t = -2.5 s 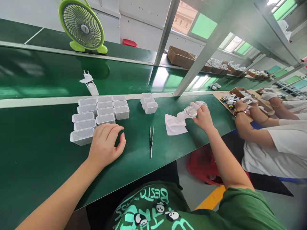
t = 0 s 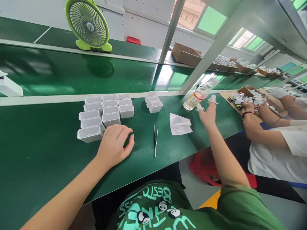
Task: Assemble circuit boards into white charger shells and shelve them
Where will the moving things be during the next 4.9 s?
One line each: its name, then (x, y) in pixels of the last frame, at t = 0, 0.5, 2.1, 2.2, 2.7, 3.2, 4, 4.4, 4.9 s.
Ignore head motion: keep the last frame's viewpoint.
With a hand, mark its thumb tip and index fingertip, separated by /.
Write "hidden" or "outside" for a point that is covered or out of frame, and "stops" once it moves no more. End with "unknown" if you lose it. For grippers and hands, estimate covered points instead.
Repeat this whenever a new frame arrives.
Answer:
white wiping cloth: (180, 125) (162, 132) (183, 138) (177, 137) (133, 131) (144, 123) (160, 123) (146, 133) (135, 119)
black metal tweezers: (155, 141) (152, 138) outside outside (43, 228) (81, 198) (181, 151) stops
row of three white charger shells: (126, 105) (126, 105) (126, 105) (126, 105) (126, 105) (126, 105) (126, 105) (127, 103) (114, 79)
left hand: (132, 137)/(133, 136) (148, 151)/(146, 157) outside outside (47, 228)/outside (82, 201)/(78, 228) (161, 142)/(154, 139) (129, 113)/(129, 92) (121, 97)/(114, 63)
right hand: (198, 110)/(201, 99) (164, 146)/(159, 129) (175, 150)/(171, 144) (167, 153)/(165, 145) (128, 152)/(122, 139) (137, 141)/(133, 128) (165, 130)/(159, 133) (151, 144)/(141, 136) (137, 129)/(127, 117)

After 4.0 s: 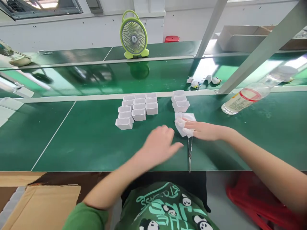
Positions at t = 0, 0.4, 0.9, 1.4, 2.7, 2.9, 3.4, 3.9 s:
white wiping cloth: (185, 123) (168, 131) (159, 116) (157, 118) (161, 137) (160, 117) (163, 128) (166, 135)
row of three white charger shells: (152, 103) (153, 101) (142, 80) (136, 82) (136, 85) (142, 85) (148, 90) (162, 104)
left hand: (179, 143)/(172, 138) (153, 110)/(156, 91) (146, 96)/(143, 67) (141, 96)/(136, 69) (141, 100)/(137, 73) (145, 100)/(142, 72) (151, 106)/(148, 79) (165, 109)/(163, 90)
right hand: (188, 131)/(182, 133) (170, 142)/(163, 133) (159, 125)/(152, 114) (158, 129)/(149, 117) (161, 151)/(152, 136) (158, 128)/(153, 114) (153, 148)/(157, 130) (159, 159)/(159, 142)

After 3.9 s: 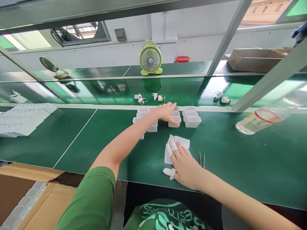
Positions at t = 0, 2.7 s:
white wiping cloth: (177, 148) (181, 141)
left hand: (177, 122)/(175, 104) (158, 129)/(152, 127)
right hand: (169, 173)/(170, 155) (215, 154)/(196, 139)

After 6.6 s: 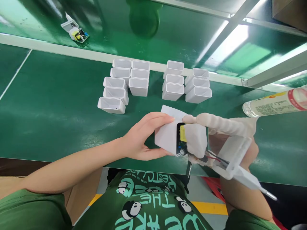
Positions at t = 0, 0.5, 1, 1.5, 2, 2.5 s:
white charger shell: (166, 137) (167, 137) (166, 138) (165, 150) (127, 189) (123, 170)
circuit board with white plug cap: hidden hidden (190, 141) (189, 157) (137, 178) (108, 168)
left hand: (170, 153)/(176, 121) (172, 155)/(177, 121) (171, 158)/(177, 122) (168, 173)/(183, 132) (141, 216)/(118, 199) (98, 171)/(101, 175)

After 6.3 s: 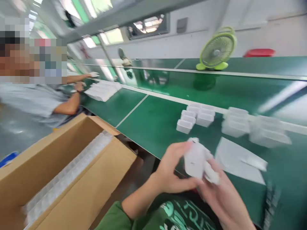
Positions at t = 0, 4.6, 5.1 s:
white charger shell: (195, 161) (219, 86) (219, 86)
circuit board with white plug cap: (197, 144) (238, 75) (238, 75)
right hand: (206, 167)/(198, 153) (231, 153)/(232, 139) (240, 160)/(241, 134)

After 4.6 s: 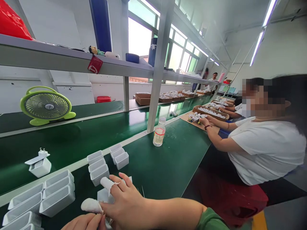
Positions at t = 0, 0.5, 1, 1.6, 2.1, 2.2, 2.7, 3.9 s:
white charger shell: (58, 201) (58, 201) (58, 201) (58, 201) (58, 201) (58, 201) (58, 201) (68, 204)
right hand: (107, 220)/(98, 203) (110, 226)/(83, 212) (113, 219)/(86, 215) (114, 215)/(91, 206) (115, 219)/(96, 200) (113, 220)/(94, 203) (111, 215)/(93, 217) (128, 165)/(119, 155)

